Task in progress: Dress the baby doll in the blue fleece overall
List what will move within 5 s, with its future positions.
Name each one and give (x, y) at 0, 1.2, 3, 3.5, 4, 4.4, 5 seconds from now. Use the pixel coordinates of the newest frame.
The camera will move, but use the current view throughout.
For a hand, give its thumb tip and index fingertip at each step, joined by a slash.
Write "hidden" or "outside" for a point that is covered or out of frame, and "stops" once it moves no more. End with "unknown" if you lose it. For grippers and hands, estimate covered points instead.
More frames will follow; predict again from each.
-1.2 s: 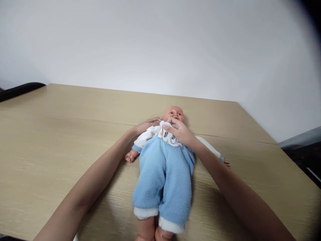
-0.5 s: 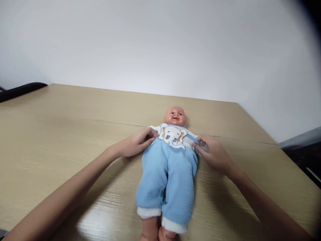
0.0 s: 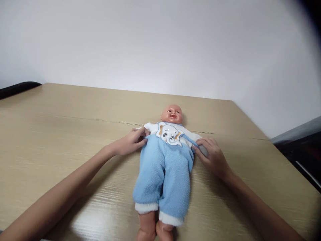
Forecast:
left hand: (147, 140)/(148, 139) (199, 144)/(200, 139) (178, 128)/(181, 125) (178, 128)/(179, 124) (179, 129)/(182, 125) (180, 128)/(182, 126) (185, 128)/(183, 125)
right hand: (194, 146)/(195, 147) (200, 138)/(203, 130) unknown

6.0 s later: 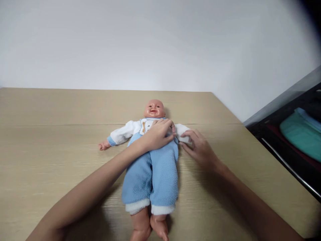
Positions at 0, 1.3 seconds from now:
left hand: (175, 134)/(174, 133) (173, 126)/(174, 117)
right hand: (182, 143)/(182, 138) (176, 153)/(172, 146)

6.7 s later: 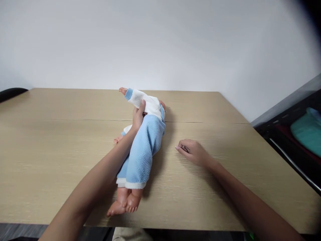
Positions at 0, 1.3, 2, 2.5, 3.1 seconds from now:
baby doll: (147, 135) (165, 143) stops
blue fleece overall: (144, 147) (165, 158) stops
left hand: (145, 99)/(149, 102) (183, 121)/(180, 117) (146, 133)/(149, 131) (146, 137)/(147, 131) (143, 126)/(140, 128)
right hand: (177, 147)/(183, 152) (203, 126)/(189, 124) (214, 121)/(192, 122) (201, 132)/(192, 124) (185, 132)/(185, 125)

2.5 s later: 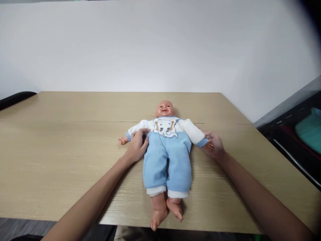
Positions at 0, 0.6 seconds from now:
left hand: (148, 137)/(149, 132) (145, 127)/(142, 129)
right hand: (202, 133)/(193, 125) (187, 133)/(186, 126)

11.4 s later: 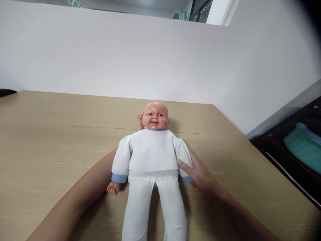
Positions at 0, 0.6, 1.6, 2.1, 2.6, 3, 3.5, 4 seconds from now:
baby doll: (154, 167) (153, 151) (153, 149) stops

